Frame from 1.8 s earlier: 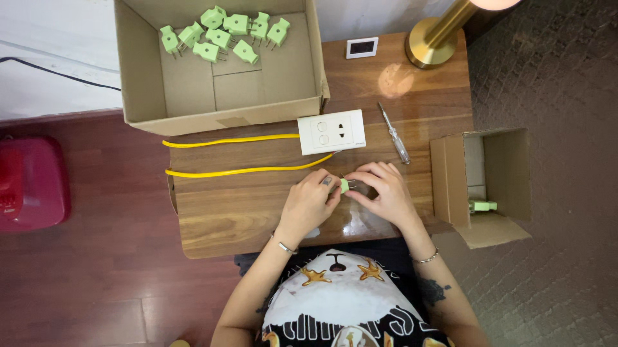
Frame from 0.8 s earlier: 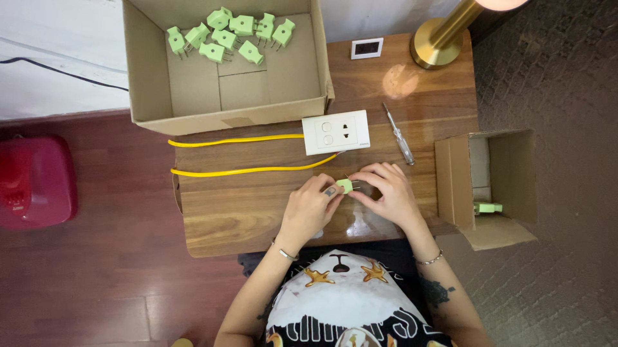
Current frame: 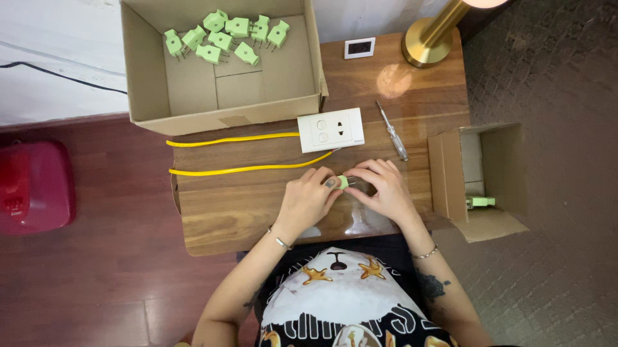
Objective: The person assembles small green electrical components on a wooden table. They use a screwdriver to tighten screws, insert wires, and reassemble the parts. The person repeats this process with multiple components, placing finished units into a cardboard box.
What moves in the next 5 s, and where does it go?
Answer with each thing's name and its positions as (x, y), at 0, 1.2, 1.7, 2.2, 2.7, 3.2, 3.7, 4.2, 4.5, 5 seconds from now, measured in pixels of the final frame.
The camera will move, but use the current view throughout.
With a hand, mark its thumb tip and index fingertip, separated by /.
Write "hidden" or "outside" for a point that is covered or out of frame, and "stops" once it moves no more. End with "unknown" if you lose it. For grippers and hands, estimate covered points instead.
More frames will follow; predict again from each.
light green plug: (342, 182) (332, 170) stops
clear-handled screwdriver: (393, 133) (393, 133) (393, 133) (393, 133) (393, 133) (393, 133) (391, 135) (400, 166) (370, 186) (360, 186)
left hand: (338, 193)/(334, 187) (331, 180)/(328, 168) stops
right hand: (346, 189)/(346, 176) (352, 175)/(350, 168) (347, 175)/(346, 174) (344, 172)/(346, 173) (336, 174)/(342, 172) (383, 146)/(390, 138) (390, 149)/(401, 148) (404, 174)/(409, 169) (374, 194)/(374, 189) (370, 198)/(365, 194)

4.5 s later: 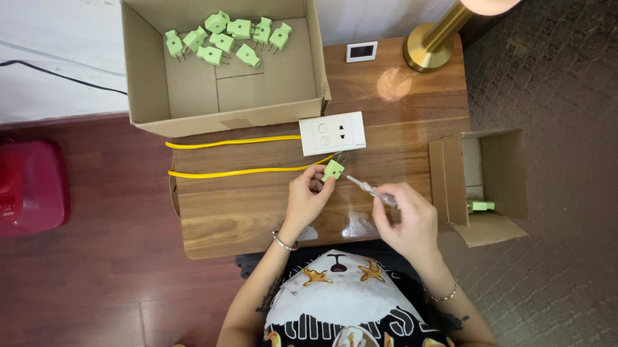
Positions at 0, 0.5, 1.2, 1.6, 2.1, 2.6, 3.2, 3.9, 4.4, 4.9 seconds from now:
clear-handled screwdriver: (372, 191) (362, 191) stops
right hand: (376, 199)/(376, 194) (372, 203)/(367, 199) (366, 200)/(364, 188) (367, 195)/(365, 187) (362, 194)/(362, 184) (364, 197)/(363, 184) (360, 196)/(365, 191) (366, 194)/(365, 184) (358, 196)/(365, 184) (366, 198)/(364, 194)

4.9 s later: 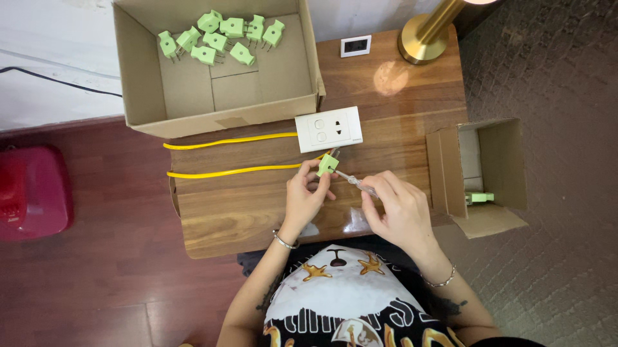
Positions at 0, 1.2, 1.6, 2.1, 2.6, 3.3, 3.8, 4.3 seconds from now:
right hand: (363, 192)/(361, 188) (359, 192)/(362, 190) (357, 188)/(364, 187) (355, 185)/(368, 191) (360, 191)/(363, 187) (353, 184)/(367, 189) (362, 190)/(363, 175) (357, 186)/(362, 185)

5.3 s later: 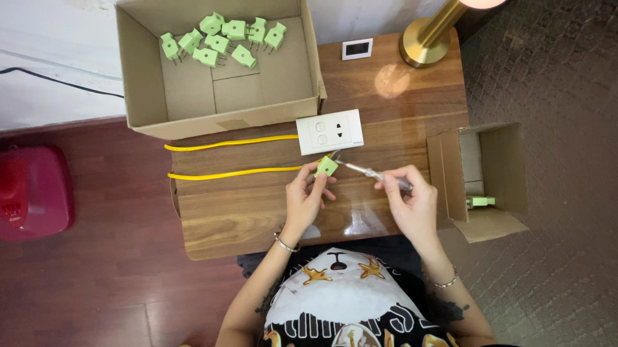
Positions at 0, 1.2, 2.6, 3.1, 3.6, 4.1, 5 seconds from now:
light green plug: (326, 168) (342, 180) hidden (469, 200) stops
clear-handled screwdriver: (374, 174) (381, 144) stops
light green plug: (274, 37) (274, 37) (274, 37) (274, 37) (274, 37) (283, 29) (307, 60)
left hand: (323, 175)/(325, 167) (340, 187)/(338, 181) (477, 197)/(479, 201) (411, 134)/(412, 112) (263, 36)/(269, 27) (268, 37)/(271, 28) (298, 71)/(303, 48)
right hand: (387, 174)/(384, 177) (382, 153)/(389, 149) (403, 151)/(403, 148) (399, 151)/(398, 148) (402, 150)/(400, 148) (403, 149)/(401, 148) (398, 153)/(396, 151)

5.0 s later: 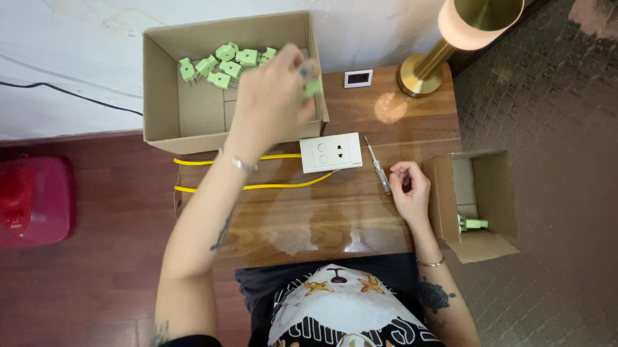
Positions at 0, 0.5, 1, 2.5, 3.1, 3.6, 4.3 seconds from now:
clear-handled screwdriver: (378, 167) (378, 167) (378, 167) (377, 167) (392, 176) (355, 183) (351, 186)
light green plug: (312, 88) (333, 185) (338, 189) stops
left hand: (303, 96)/(308, 77) (330, 196)/(334, 179) (340, 199)/(339, 180) (344, 204)/(338, 190) stops
right hand: (395, 174)/(393, 172) (391, 175)/(391, 171) (391, 176)/(390, 171) (375, 179)/(388, 178) (379, 175)/(392, 172) (352, 182)/(351, 178) (340, 188)/(345, 181)

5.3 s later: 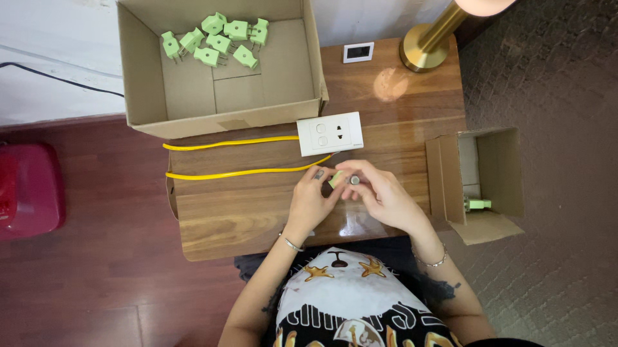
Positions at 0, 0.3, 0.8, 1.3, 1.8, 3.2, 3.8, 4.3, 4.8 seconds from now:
right hand: (349, 184)/(336, 168) (339, 188)/(346, 181) (342, 188)/(347, 165) (355, 175)/(338, 167) (339, 187)/(344, 173) (334, 191)/(344, 171) (347, 181)/(335, 161) (340, 184)/(339, 174) (336, 187)/(343, 169)

